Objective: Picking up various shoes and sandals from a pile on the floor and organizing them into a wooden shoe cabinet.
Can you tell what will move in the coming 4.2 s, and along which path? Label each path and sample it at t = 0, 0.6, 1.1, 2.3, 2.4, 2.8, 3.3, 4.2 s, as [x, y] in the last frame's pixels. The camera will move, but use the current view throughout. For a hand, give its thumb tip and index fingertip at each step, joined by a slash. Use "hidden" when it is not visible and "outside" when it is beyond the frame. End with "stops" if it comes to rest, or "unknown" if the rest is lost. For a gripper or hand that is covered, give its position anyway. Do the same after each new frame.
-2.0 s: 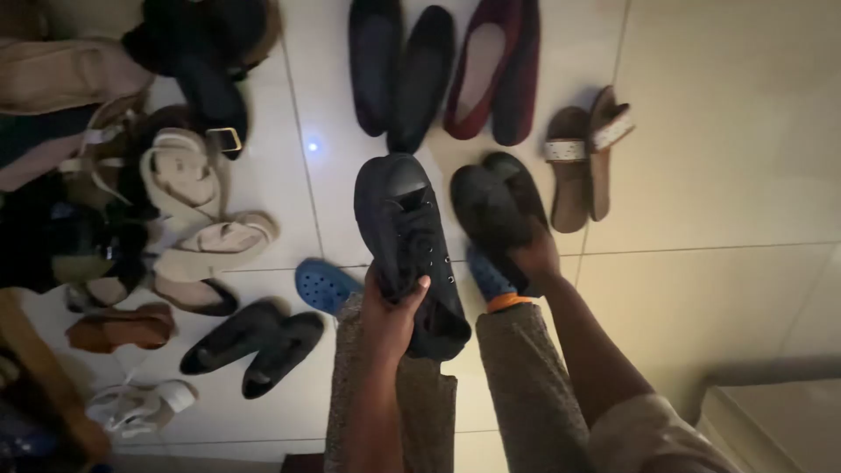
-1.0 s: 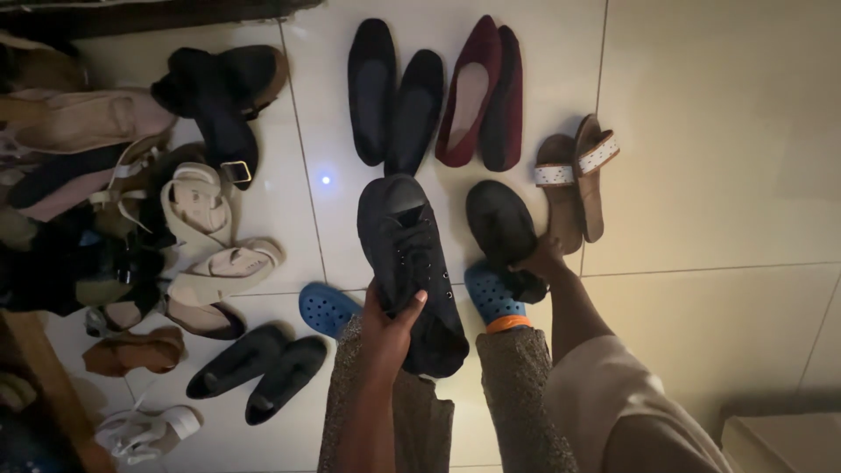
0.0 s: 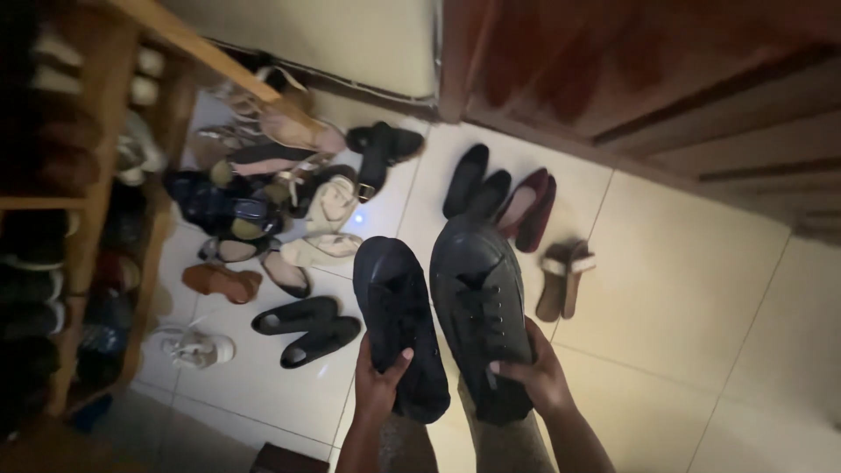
black canvas lace-up sneakers: [398, 326] outside outside outside outside outside outside outside
black sneakers with white label: [482, 315] [469, 360] outside outside outside outside outside outside
left hand: [409, 351]/[388, 325] outside outside outside outside outside outside outside
right hand: [497, 367]/[510, 317] [530, 443]/[510, 345] outside outside outside outside outside outside

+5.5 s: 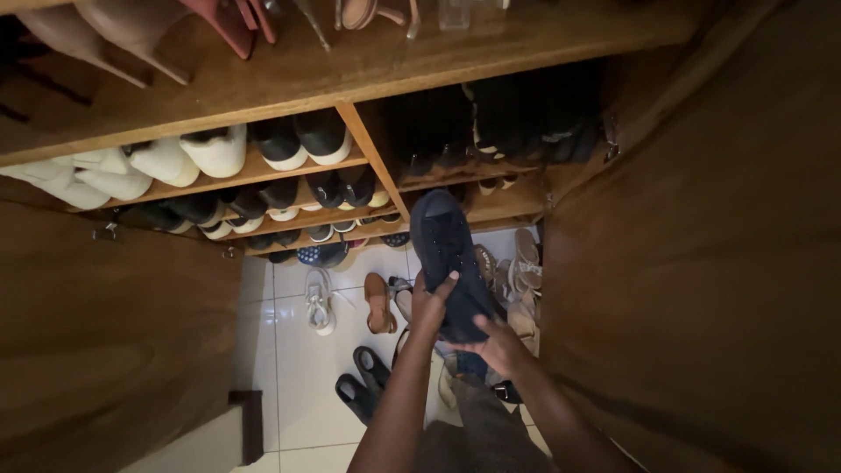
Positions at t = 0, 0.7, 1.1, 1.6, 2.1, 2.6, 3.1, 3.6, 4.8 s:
black canvas lace-up sneakers: [451, 263] [448, 130] [446, 119] [447, 120] [453, 110] [453, 110] hidden hidden hidden
left hand: [455, 273]/[447, 260] [459, 251]/[438, 262] [447, 253]/[420, 251] [443, 249]/[420, 247] [441, 341]/[440, 327] [353, 458]/[358, 436] outside outside outside
right hand: [480, 316]/[458, 303] [451, 144]/[450, 140] [445, 129]/[447, 127] [456, 113]/[462, 128] [450, 344]/[460, 320] outside/[385, 430] outside outside outside

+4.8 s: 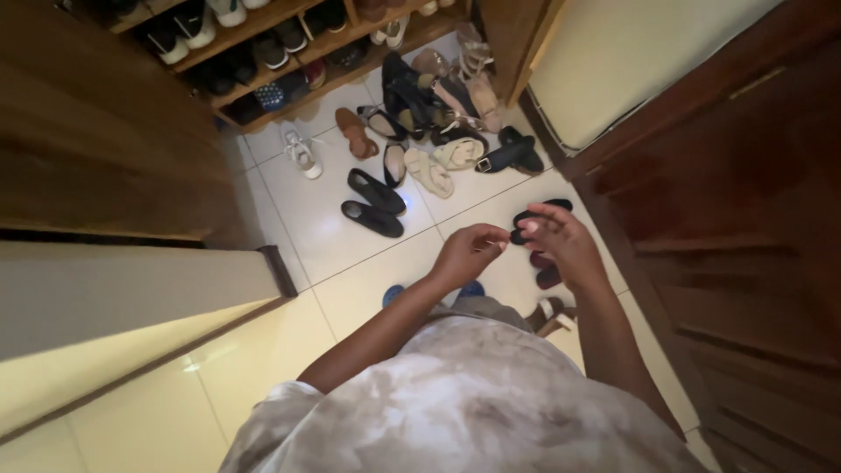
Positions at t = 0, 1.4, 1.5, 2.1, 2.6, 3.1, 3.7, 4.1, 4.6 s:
black slip-on shoe: [377, 192] [377, 192] [377, 192] [377, 192] [403, 207] [400, 157] [412, 162] [415, 143] [416, 82]
black slip-on shoe: [372, 219] [372, 219] [372, 219] [372, 219] [381, 222] [379, 184] [385, 131] [389, 113] [414, 104]
left hand: [504, 246]/[506, 238] [381, 256]/[379, 247] [377, 245]/[373, 236] [365, 213]/[369, 212] [387, 205]/[385, 200] [396, 204]/[392, 201] [377, 125]/[374, 118] [391, 119]/[396, 126] [419, 98]/[413, 105]
right hand: [533, 227]/[532, 210] [393, 268]/[388, 254] [389, 259]/[385, 248] [385, 227]/[393, 210] [379, 220]/[385, 212] [400, 175]/[397, 180] [408, 188]/[415, 180] [410, 159]/[411, 152] [456, 123]/[471, 109]

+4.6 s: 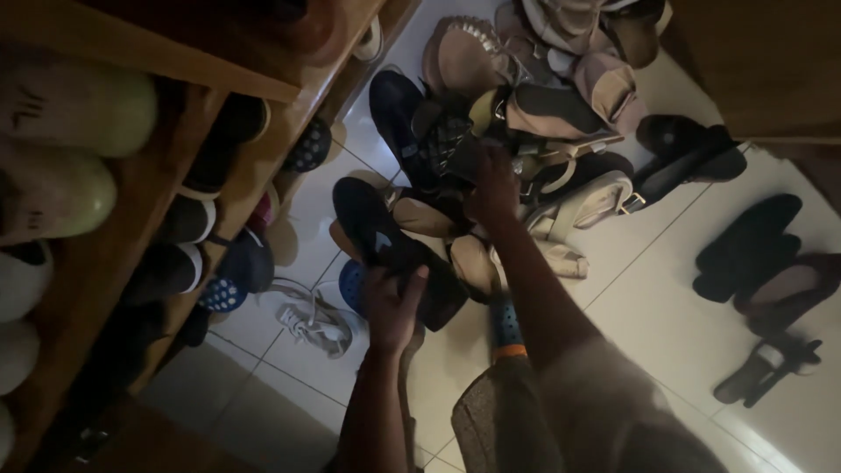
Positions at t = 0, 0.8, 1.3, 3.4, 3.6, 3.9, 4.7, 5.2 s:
black slip-on shoe: [388, 243] [371, 224] [359, 224] [362, 234] hidden hidden hidden hidden
black slip-on shoe: [414, 273] [355, 253] [343, 251] [341, 257] hidden hidden hidden hidden
pair of black rubber-toe sneakers: [407, 125] [411, 125] [409, 130] hidden hidden hidden outside hidden
black studded sandal: [460, 147] [555, 119] [555, 119] [555, 119] [555, 119] [555, 119] [555, 119] hidden
left hand: [423, 272]/[415, 278] [321, 255]/[338, 236] [302, 259]/[318, 244] [327, 267]/[340, 250] [362, 342]/[374, 320] [389, 400]/[406, 370] unknown
right hand: [473, 187]/[482, 145] [418, 175]/[436, 164] [424, 193]/[427, 160] unknown

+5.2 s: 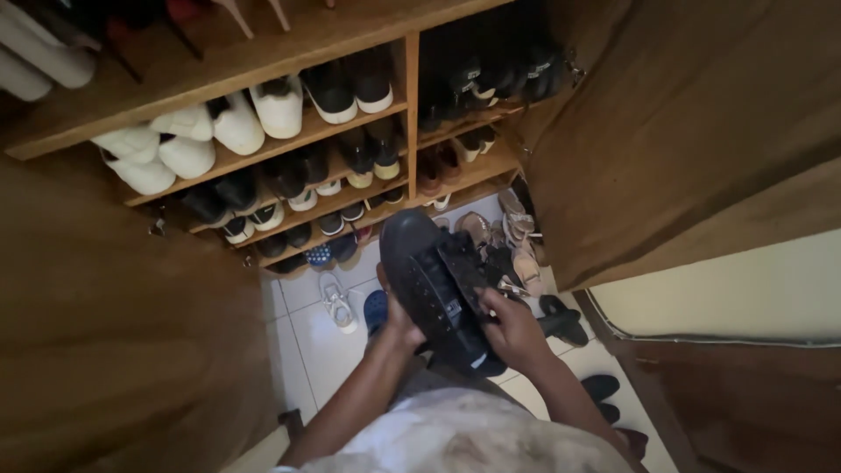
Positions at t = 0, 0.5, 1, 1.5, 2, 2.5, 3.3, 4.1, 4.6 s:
black slip-on shoe: hidden hidden hidden hidden [428, 192] [427, 193] [415, 180] [477, 239] [486, 202]
black slip-on shoe: hidden hidden hidden hidden [420, 203] [415, 205] [404, 199] [445, 224] [426, 232]
pair of black rubber-toe sneakers: [440, 289] [422, 268] [373, 236] [381, 227] [471, 179] [441, 108] [416, 71] [419, 91] [419, 91]
left hand: [379, 260]/[437, 249] [381, 235]/[419, 226] [351, 201]/[380, 197] [359, 199]/[391, 192] [400, 177]/[427, 188] [393, 201]/[403, 199] [395, 194]/[398, 189] [441, 220]/[427, 216] [407, 217]/[410, 214]
right hand: [488, 327]/[482, 305] [455, 296]/[463, 276] [402, 278]/[403, 262] [400, 282]/[399, 268] [482, 222]/[481, 208] [453, 137]/[463, 145] [404, 95]/[421, 77] [500, 251]/[500, 229] [494, 207]/[499, 213]

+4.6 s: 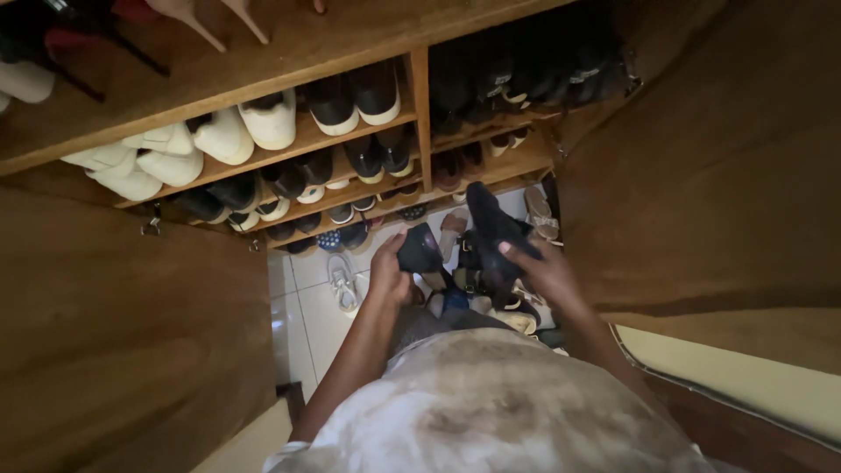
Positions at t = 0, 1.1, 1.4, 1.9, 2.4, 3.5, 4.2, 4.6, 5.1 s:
black slip-on shoe: [497, 239] [480, 235] [483, 227] [488, 222] [495, 218] [564, 208] outside [695, 23] [700, 21]
black slip-on shoe: [422, 252] [447, 243] [449, 234] [459, 229] [477, 224] [553, 215] [676, 3] [683, 29] [681, 28]
left hand: [404, 231]/[409, 228] [422, 271]/[447, 236] [433, 276]/[443, 227] [452, 254]/[452, 218] [498, 235]/[483, 214] [539, 229]/[538, 230] [570, 121]/[571, 117] [562, 126]/[562, 123] [528, 179]/[534, 174]
right hand: [504, 248]/[509, 254] [486, 286]/[491, 282] [484, 287]/[496, 281] [497, 281]/[509, 274] [506, 283]/[511, 266] [562, 244]/[559, 231] outside [640, 3]/outside [549, 179]/[573, 154]

